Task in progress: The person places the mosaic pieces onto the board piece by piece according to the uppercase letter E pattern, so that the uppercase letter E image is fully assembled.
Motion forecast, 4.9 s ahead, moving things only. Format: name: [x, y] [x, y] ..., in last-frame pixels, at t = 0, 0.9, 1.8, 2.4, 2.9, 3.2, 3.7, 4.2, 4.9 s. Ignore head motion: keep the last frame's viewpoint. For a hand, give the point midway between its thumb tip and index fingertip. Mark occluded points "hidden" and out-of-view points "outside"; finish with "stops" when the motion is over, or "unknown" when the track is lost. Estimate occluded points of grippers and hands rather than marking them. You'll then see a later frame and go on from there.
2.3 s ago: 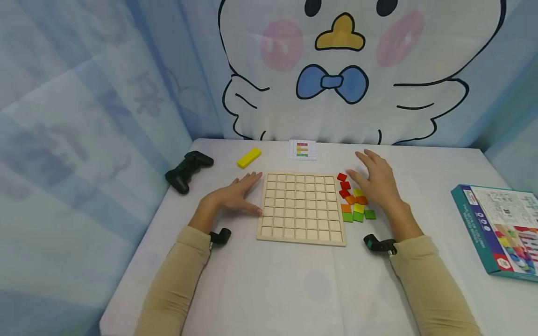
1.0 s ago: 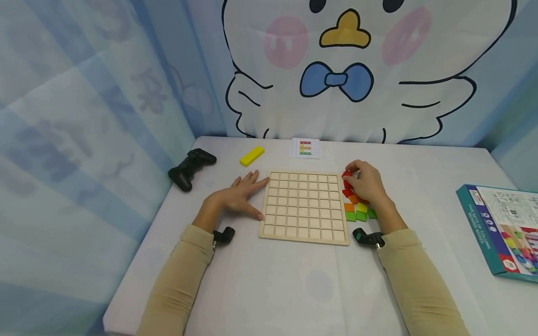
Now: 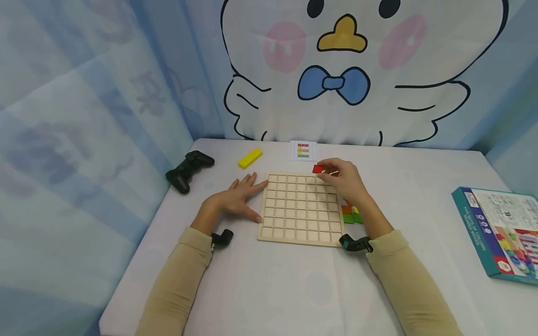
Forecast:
red square mosaic tile: [318, 169] [296, 184] [291, 186] stops
right hand: [319, 169] [296, 184] [291, 186] [294, 183] [308, 175] [315, 173] [336, 172] [344, 179] [344, 184]

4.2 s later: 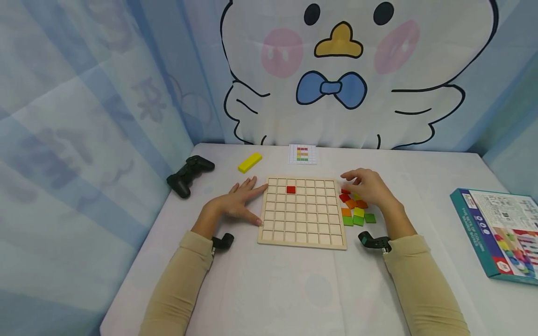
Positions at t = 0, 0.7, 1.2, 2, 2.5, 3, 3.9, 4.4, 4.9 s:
red square mosaic tile: [345, 190] [345, 189] [345, 185] [335, 176] [324, 177] [311, 181] [301, 188] stops
right hand: [343, 182] [343, 186] [344, 185] [336, 174] [325, 177] [312, 181] [302, 187] stops

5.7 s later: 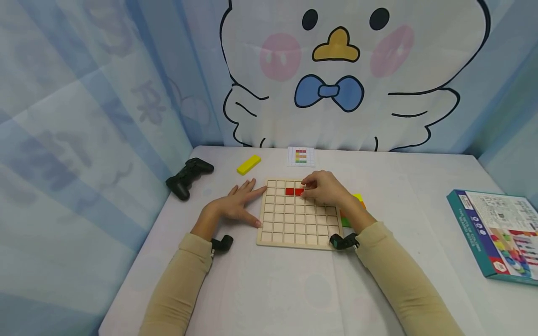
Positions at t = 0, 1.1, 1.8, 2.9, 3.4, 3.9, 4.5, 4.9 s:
red square mosaic tile: [342, 200] [342, 200] [342, 200] [342, 197] [341, 197] [342, 197] [339, 190] [328, 180]
right hand: [302, 189] [328, 180] [341, 190] [342, 198] [342, 197] [342, 198] [340, 187] [329, 181]

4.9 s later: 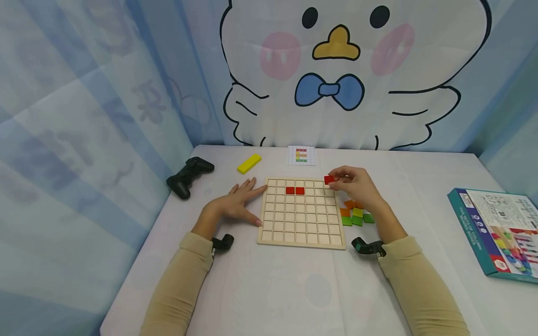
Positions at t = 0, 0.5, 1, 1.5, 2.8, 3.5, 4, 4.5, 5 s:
red square mosaic tile: [329, 179] [316, 186] [311, 190] stops
right hand: [330, 180] [318, 186] [312, 189] [311, 189] [330, 182] [351, 185] [357, 194] stops

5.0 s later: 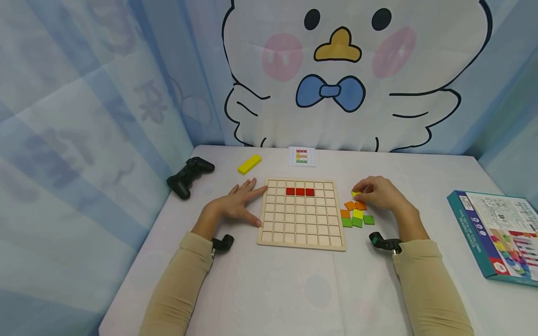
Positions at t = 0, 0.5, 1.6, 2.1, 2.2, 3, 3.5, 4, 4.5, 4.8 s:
yellow square mosaic tile: [356, 194] [354, 192] [317, 184] [300, 186] [297, 189] [290, 198] stops
right hand: [354, 194] [353, 189] [319, 184] [302, 188] [300, 190] [292, 199] [292, 200] [307, 189] [323, 185] [333, 189]

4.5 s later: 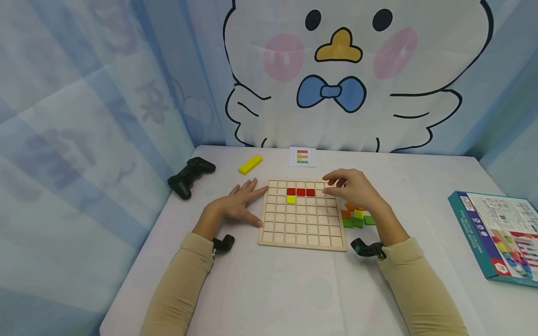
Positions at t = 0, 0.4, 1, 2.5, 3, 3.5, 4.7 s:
orange square mosaic tile: [351, 206] [351, 206] [351, 206] [349, 197] [333, 182] [309, 188] [292, 207]
right hand: [324, 185] [334, 189] [345, 198] [347, 193] [334, 180] [311, 187] [294, 207]

